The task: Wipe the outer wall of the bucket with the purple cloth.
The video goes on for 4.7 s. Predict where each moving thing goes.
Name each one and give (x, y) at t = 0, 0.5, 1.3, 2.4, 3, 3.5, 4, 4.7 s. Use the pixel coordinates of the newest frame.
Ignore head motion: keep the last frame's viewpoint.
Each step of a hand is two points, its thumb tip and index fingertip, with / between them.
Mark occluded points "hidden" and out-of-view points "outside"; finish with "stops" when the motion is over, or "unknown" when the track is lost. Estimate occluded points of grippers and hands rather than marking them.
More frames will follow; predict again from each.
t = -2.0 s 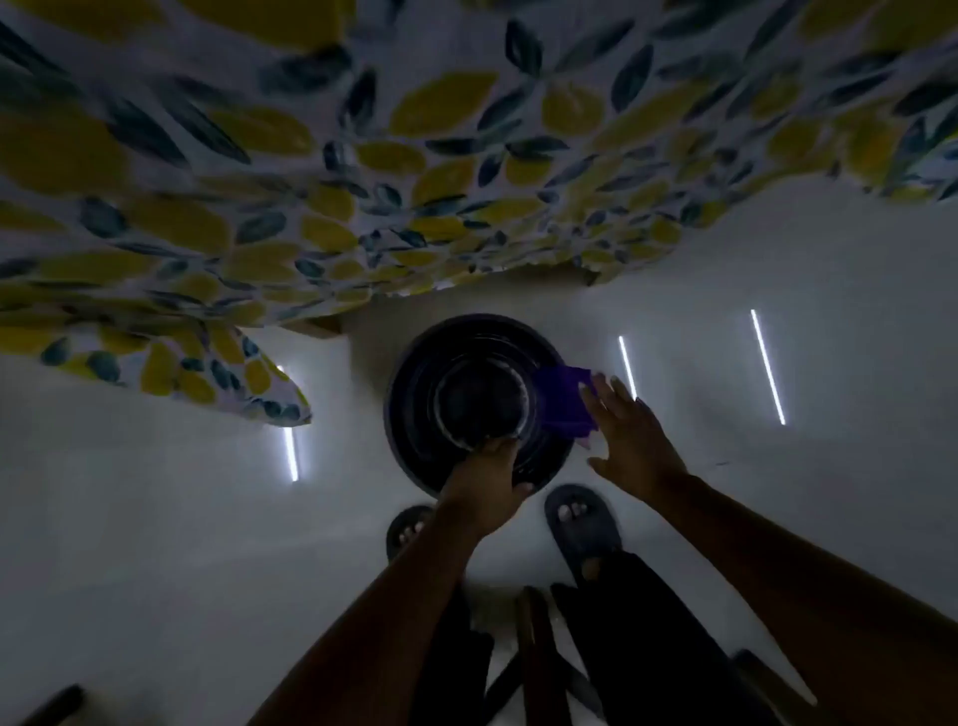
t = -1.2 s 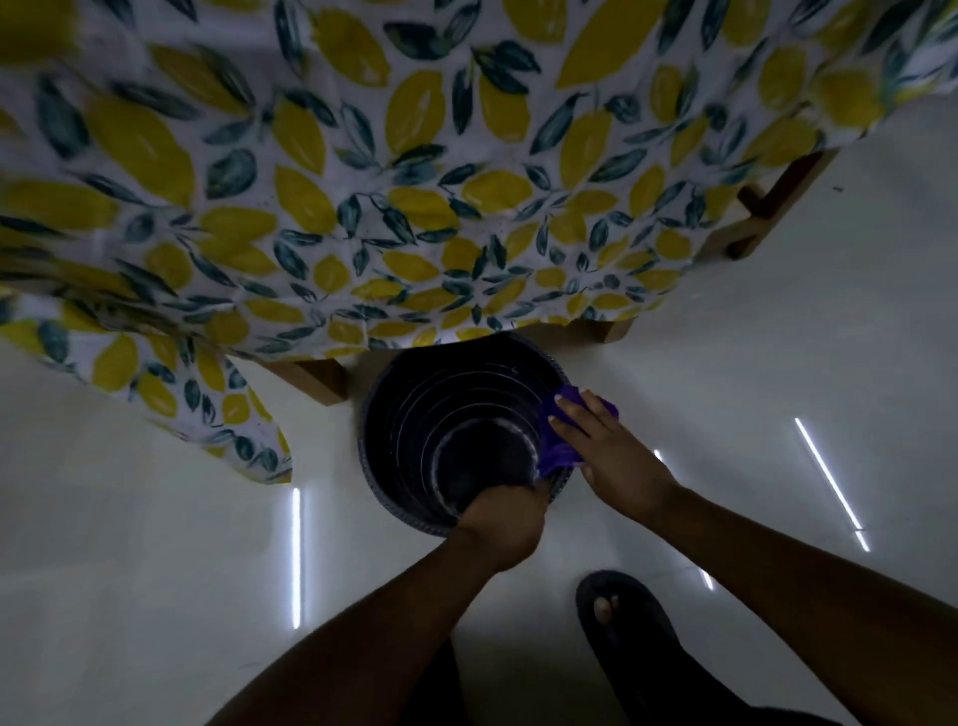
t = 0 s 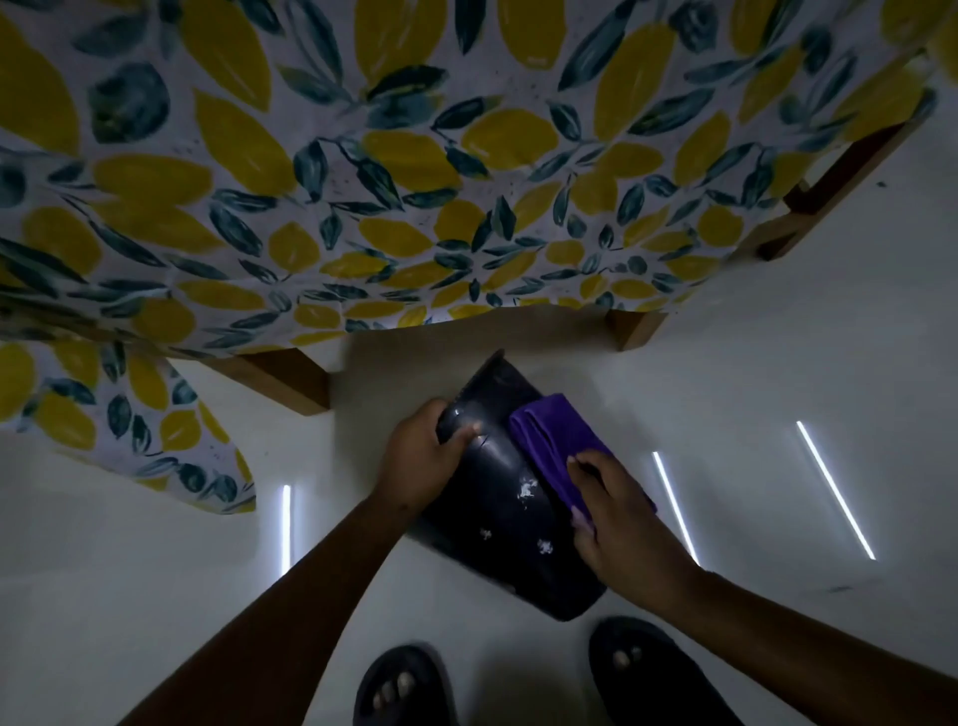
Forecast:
black bucket: (512, 488) (513, 483) (520, 479) (519, 484) (523, 463) (523, 460) (519, 488) (519, 490)
purple cloth: (569, 452) (550, 455) (559, 494) (559, 467) (586, 483) (576, 465) (568, 479) (552, 473)
left hand: (478, 422)/(465, 420) (494, 440)/(467, 426) (485, 413)/(469, 409) (473, 411)/(466, 415) (475, 403)/(468, 404) (470, 395)/(463, 392) (472, 399)/(466, 402) (489, 421)/(470, 400)
right hand: (567, 520)/(565, 469) (545, 419)/(552, 381) (527, 476)/(527, 423) (553, 427)/(556, 391) (552, 470)/(559, 420) (531, 467)/(534, 417) (530, 476)/(527, 429) (542, 427)/(546, 399)

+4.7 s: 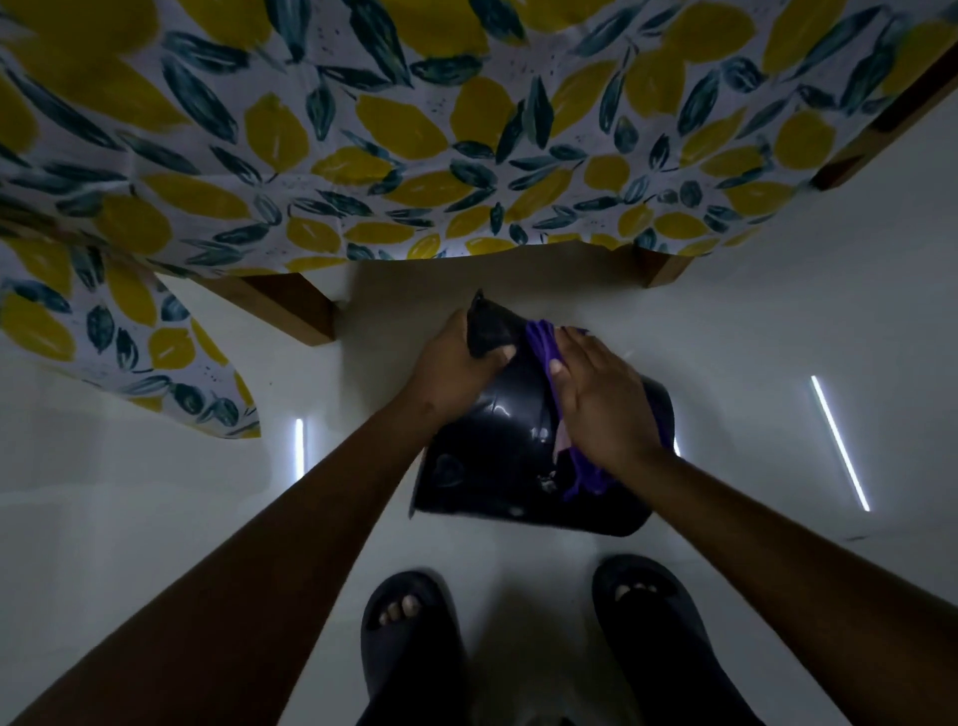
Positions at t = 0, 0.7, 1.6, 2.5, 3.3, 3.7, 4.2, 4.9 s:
black bucket: (533, 427) (531, 423) (542, 410) (541, 409) (540, 406) (534, 430) (520, 435) (530, 427)
purple cloth: (569, 410) (584, 425) (596, 400) (582, 392) (580, 421) (575, 426) (582, 450) (557, 455)
left hand: (505, 351)/(484, 329) (489, 334)/(474, 316) (498, 327)/(482, 304) (501, 344)/(486, 329) (508, 314)/(493, 304) (493, 351)/(483, 343) (492, 321)/(494, 327) (480, 337)/(478, 345)
right hand: (562, 361)/(567, 332) (543, 425)/(548, 372) (591, 368)/(600, 334) (578, 355)/(584, 319) (543, 422)/(537, 368) (571, 384)/(572, 348) (558, 434)/(550, 387) (521, 471)/(506, 414)

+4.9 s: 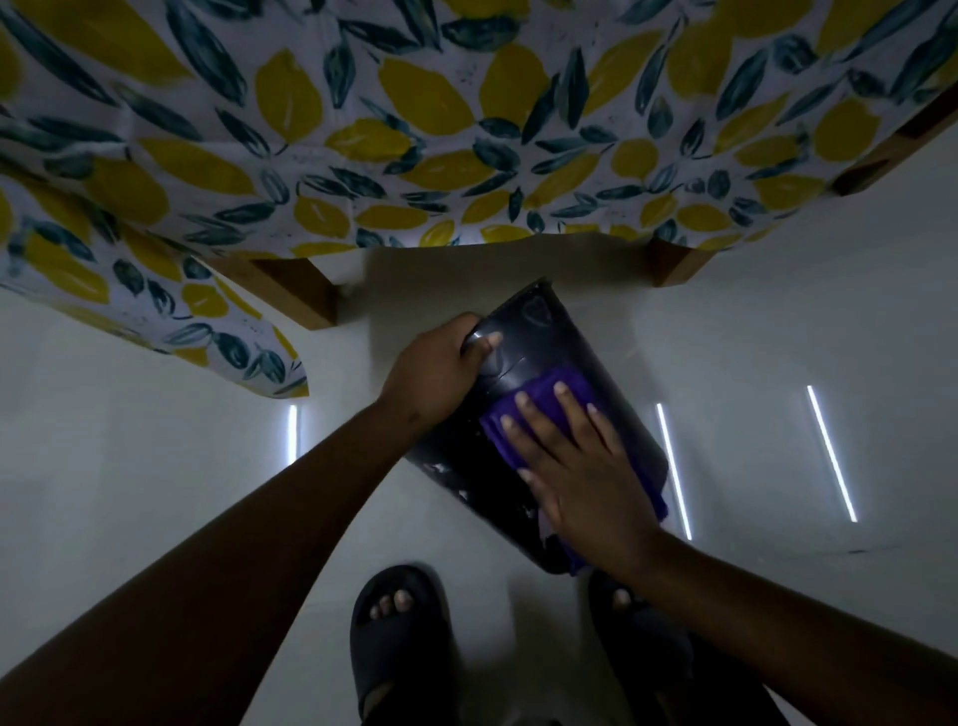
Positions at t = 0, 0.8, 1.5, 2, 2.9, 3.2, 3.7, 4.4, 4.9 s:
black bucket: (539, 425) (537, 416) (525, 403) (526, 400) (533, 408) (532, 429) stops
purple cloth: (566, 455) (573, 449) (549, 399) (562, 403) (585, 421) (571, 440) (574, 433) (589, 409) (593, 405)
left hand: (492, 329)/(488, 338) (512, 310)/(500, 317) (457, 325)/(454, 352) (468, 314)/(463, 341) (468, 343)/(463, 361) (498, 331)/(485, 358) (510, 326)/(492, 354) (510, 342)/(498, 350) (501, 336)/(489, 346)
right hand: (527, 471)/(514, 411) (531, 454)/(528, 394) (522, 387)/(512, 336) (549, 377)/(554, 325) (561, 393)/(560, 341) (533, 461)/(516, 406) (544, 425)/(533, 372) (584, 361)/(590, 321) (585, 364)/(591, 330)

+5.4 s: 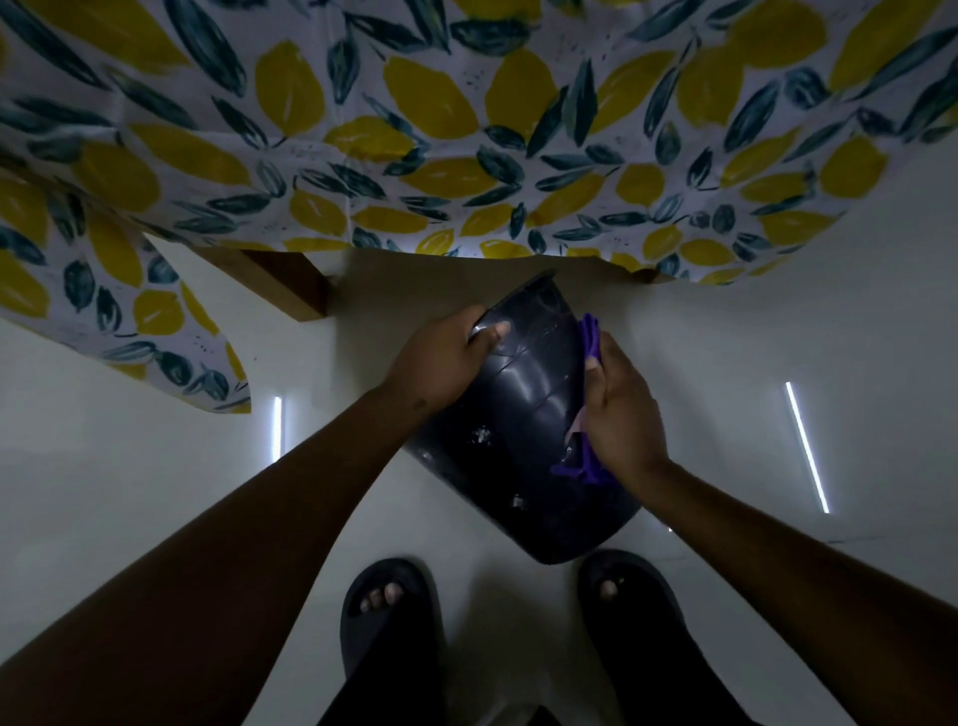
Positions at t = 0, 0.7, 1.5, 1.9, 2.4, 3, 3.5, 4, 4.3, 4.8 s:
black bucket: (527, 416) (525, 414) (526, 408) (525, 407) (527, 405) (509, 409) (518, 404) (510, 410) (505, 415) (511, 403)
purple cloth: (590, 404) (570, 405) (558, 415) (555, 414) (560, 415) (552, 413) (567, 413) (549, 405) (539, 405) (540, 404)
left hand: (502, 323)/(493, 328) (465, 346)/(460, 370) (497, 312)/(489, 333) (497, 311)/(483, 333) (475, 334)/(469, 351) (474, 318)/(471, 339) (477, 312)/(470, 341) (474, 323)/(471, 342) (462, 348)/(460, 350) (485, 313)/(478, 323)
right hand: (593, 361)/(599, 329) (562, 377)/(572, 331) (527, 418)/(509, 368) (528, 416)/(514, 367) (521, 435)/(500, 381) (521, 421)/(502, 372) (549, 372)/(544, 330) (561, 345)/(553, 305) (531, 363)/(544, 318) (515, 396)/(519, 335)

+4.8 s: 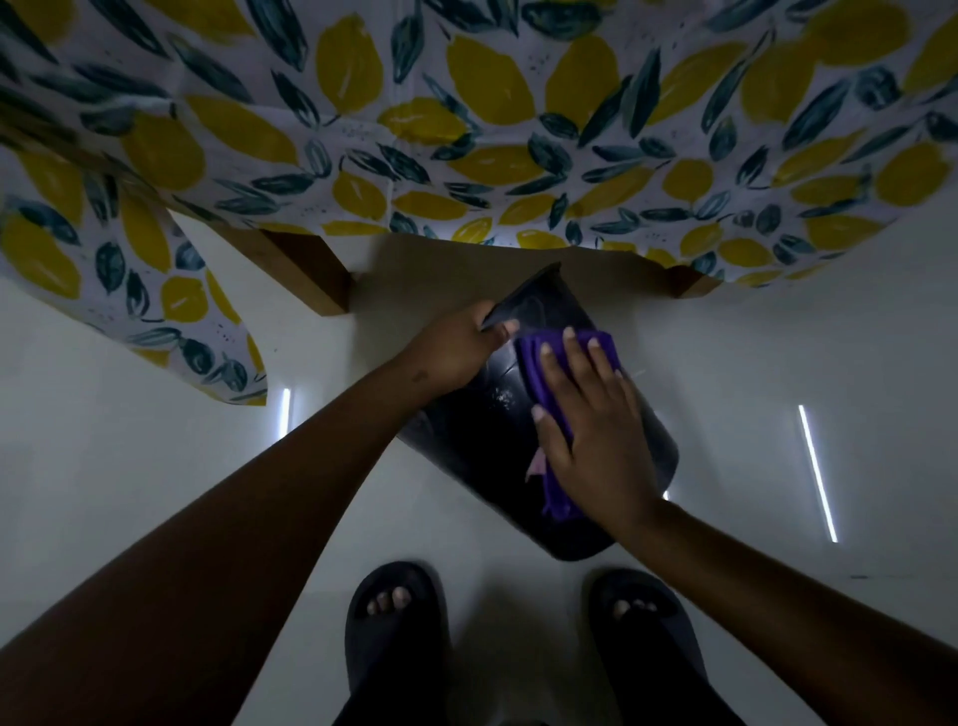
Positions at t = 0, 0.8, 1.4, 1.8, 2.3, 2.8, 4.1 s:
black bucket: (539, 413) (550, 402) (552, 399) (548, 401) (553, 390) (552, 398) (510, 427)
purple cloth: (569, 416) (601, 383) (574, 421) (591, 382) (614, 366) (570, 429) (662, 396)
left hand: (519, 319)/(509, 329) (510, 307)/(508, 313) (492, 322)/(490, 335) (493, 318)/(493, 333) (493, 319)/(499, 329) (499, 311)/(497, 324) (548, 488)/(521, 463)
right hand: (544, 407)/(552, 345) (604, 337)/(612, 300) (524, 431)/(512, 377) (582, 345)/(600, 305) (611, 318)/(609, 306) (532, 455)/(520, 395) (685, 334)/(679, 345)

